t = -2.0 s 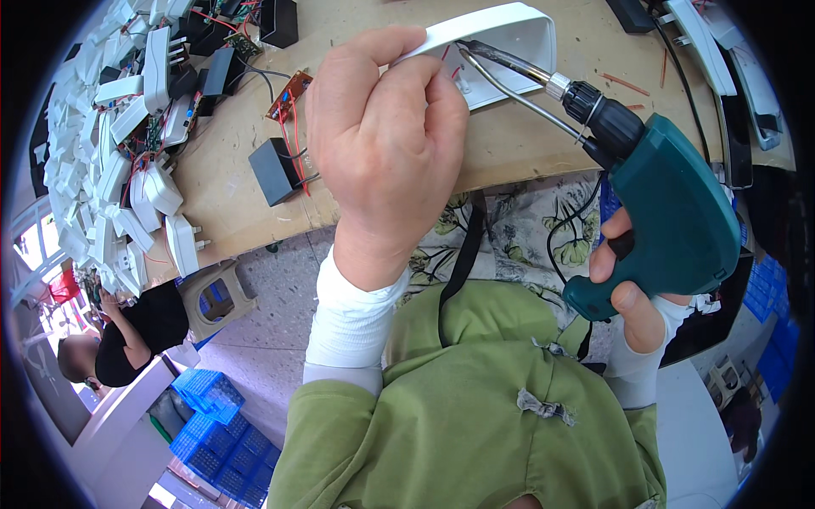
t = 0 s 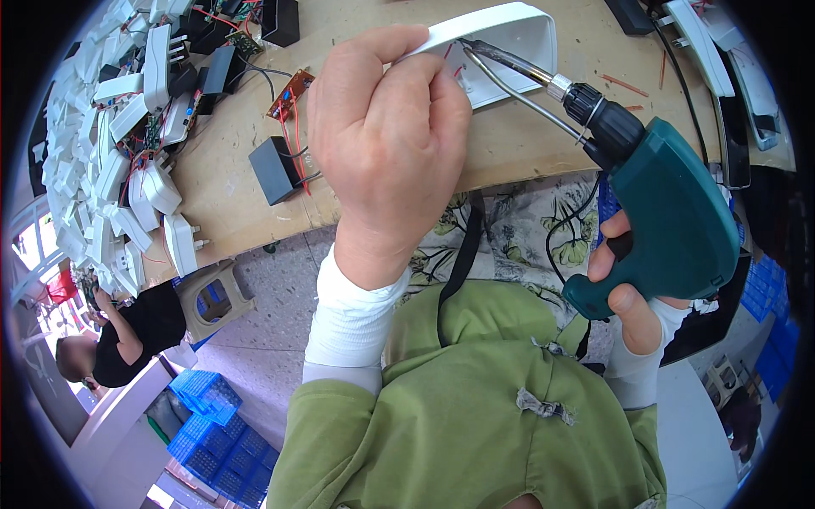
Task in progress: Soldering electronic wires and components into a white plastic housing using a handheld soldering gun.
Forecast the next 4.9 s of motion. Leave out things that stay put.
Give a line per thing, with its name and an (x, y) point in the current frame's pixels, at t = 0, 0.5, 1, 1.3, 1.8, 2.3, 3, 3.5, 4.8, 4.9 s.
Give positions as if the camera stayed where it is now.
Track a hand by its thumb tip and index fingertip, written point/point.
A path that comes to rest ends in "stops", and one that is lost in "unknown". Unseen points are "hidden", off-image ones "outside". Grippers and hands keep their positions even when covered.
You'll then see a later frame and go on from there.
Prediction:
green soldering gun: (662, 206) (665, 211) (663, 208) (676, 218) (694, 243) (697, 249) (695, 252) (696, 250) (742, 268) (745, 261)
white plastic housing: (483, 57) (483, 56) (482, 54) (480, 53) (475, 48) (470, 44) (468, 53) (485, 55) hidden hidden
left hand: (425, 67)/(436, 61) (427, 68)/(433, 62) (427, 66)/(433, 60) (426, 68)/(432, 61) (418, 60)/(417, 50) (416, 55)/(412, 48) (411, 59)/(410, 51) (432, 79)/(426, 58) unknown
right hand: (615, 289)/(639, 196) (622, 289)/(637, 200) (617, 285)/(639, 194) (628, 298)/(641, 207) (641, 323)/(648, 233) (644, 330)/(650, 236) (643, 333)/(650, 239) (638, 326)/(664, 234) (706, 318)/(717, 258) (706, 311)/(718, 252)

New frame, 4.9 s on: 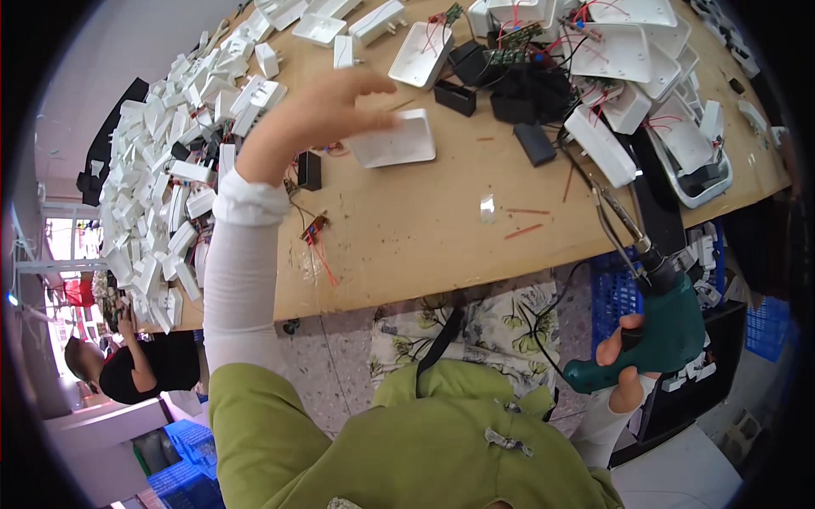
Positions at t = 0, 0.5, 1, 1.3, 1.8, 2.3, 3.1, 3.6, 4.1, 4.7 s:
green soldering gun: (670, 318) (659, 320) (652, 318) (648, 322) (627, 307) (610, 298) (602, 313) (569, 306) (560, 295) (552, 290)
white plastic housing: (395, 140) (418, 195) stops
black box with wired circuit board: (270, 197) (270, 197) (273, 194) (278, 195) (301, 241) (311, 246) stops
left hand: (390, 108)/(383, 90) (413, 192)/(409, 160) (314, 254)/(328, 244) (179, 197)/(184, 182) (375, 261)/(379, 250) (403, 261)/(402, 254) (399, 235)/(394, 228) (402, 208)/(399, 200) (410, 202)/(404, 195) (399, 206)/(398, 200)
right hand: (627, 371)/(642, 319) (620, 378)/(628, 309) (601, 382)/(616, 317) (600, 390)/(610, 311) (573, 379)/(599, 291) (555, 372)/(575, 286) (550, 380)/(568, 311) (524, 363)/(550, 303) (512, 356)/(545, 293) (506, 351)/(541, 285)

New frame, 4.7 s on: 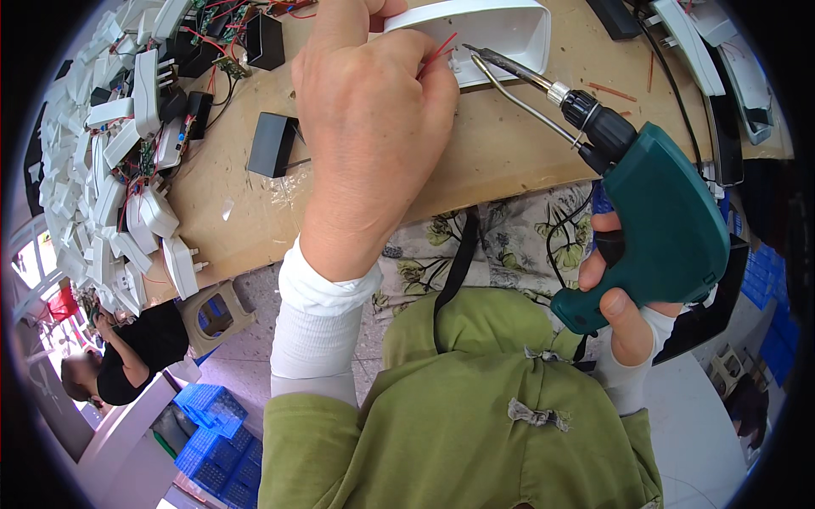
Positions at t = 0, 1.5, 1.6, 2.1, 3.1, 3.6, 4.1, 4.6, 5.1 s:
green soldering gun: (661, 206) (650, 203) (651, 203) (651, 204) (653, 208) (651, 207) (659, 218) (670, 230) (672, 230)
left hand: (431, 60)/(430, 50) (435, 58)/(434, 52) (435, 58)/(434, 52) (436, 57)/(436, 52) (439, 59)/(439, 51) (438, 58)/(437, 53) (440, 56)/(439, 50) (442, 89)/(438, 63) (431, 93)/(444, 70)
right hand: (606, 290)/(634, 195) (590, 286)/(614, 214) (590, 288)/(613, 213) (593, 289)/(612, 213) (594, 292)/(615, 205) (595, 288)/(614, 204) (596, 302)/(627, 211) (606, 313)/(640, 220) (610, 309)/(644, 221)

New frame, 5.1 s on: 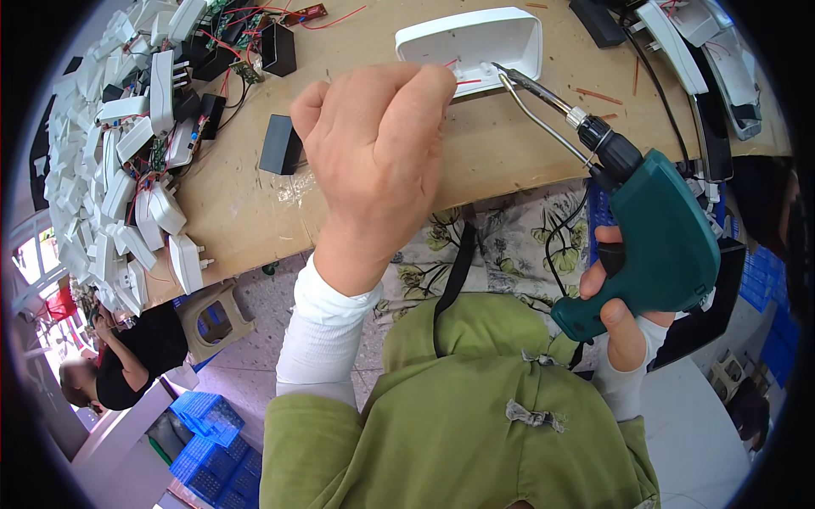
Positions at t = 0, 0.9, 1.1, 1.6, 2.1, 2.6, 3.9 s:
green soldering gun: (661, 223) (659, 218) (659, 217) (659, 214) (655, 205) (653, 194) (646, 181)
left hand: (432, 99)/(444, 78) (431, 85)/(433, 77) (432, 86)/(427, 75) (438, 60)/(441, 50) (436, 48)/(443, 45) stops
right hand: (604, 300)/(633, 217) (609, 293)/(636, 209) (607, 293)/(635, 206) (608, 290)/(636, 203) (614, 283)/(628, 198) (602, 273)/(626, 184) (604, 261)/(620, 174)

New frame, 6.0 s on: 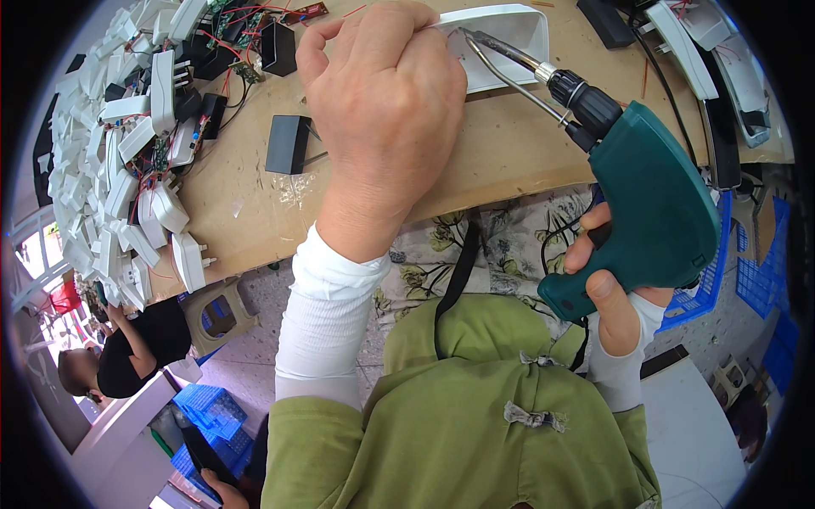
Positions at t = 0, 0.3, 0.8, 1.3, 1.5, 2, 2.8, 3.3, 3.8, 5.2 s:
green soldering gun: (648, 188) (650, 189) (646, 186) (645, 187) (645, 187) (647, 192) (656, 200) (680, 238) (692, 255) (733, 241)
white plastic housing: (474, 50) (474, 50) (474, 49) (473, 49) (475, 48) (476, 47) (477, 46) (474, 48) (469, 66) hidden
right hand: (595, 272)/(611, 194) (601, 273)/(618, 194) (595, 271)/(612, 193) (591, 270)/(606, 193) (589, 270)/(603, 194) (594, 273)/(611, 196) (598, 282)/(619, 197) (624, 314)/(634, 229) (624, 322)/(659, 241) (693, 290)/(705, 227)

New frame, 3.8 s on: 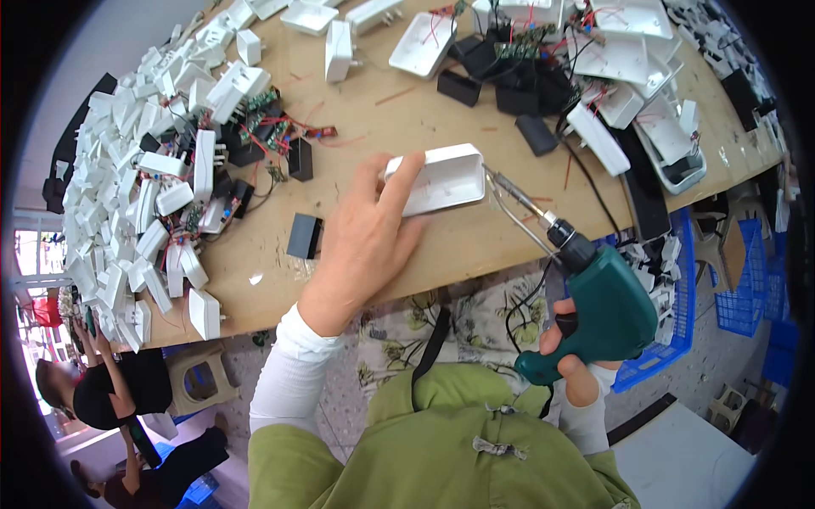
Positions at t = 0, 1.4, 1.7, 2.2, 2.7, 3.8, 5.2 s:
green soldering gun: (610, 296) (656, 276) (649, 272) (653, 274) (648, 283) (650, 281) (635, 278)
white plastic housing: (436, 181) outside outside outside outside hidden hidden
white plastic housing: (337, 51) (342, 59) (349, 58) (417, 170) (412, 172) stops
black box with wired circuit board: (321, 132) (321, 132) (321, 132) (321, 132) hidden (186, 143) (281, 229)
left hand: (417, 226)/(413, 162) (328, 42)/(357, 27) (352, 39)/(332, 35) (441, 202)/(444, 138) (406, 177)/(395, 138) (170, 131)/(179, 102) (360, 268)/(361, 242)
right hand: (558, 357)/(583, 293) (621, 323)/(630, 273) (612, 322)/(623, 271) (618, 325)/(630, 270) (607, 340)/(625, 277) (606, 340)/(623, 276) (591, 338)/(617, 267)

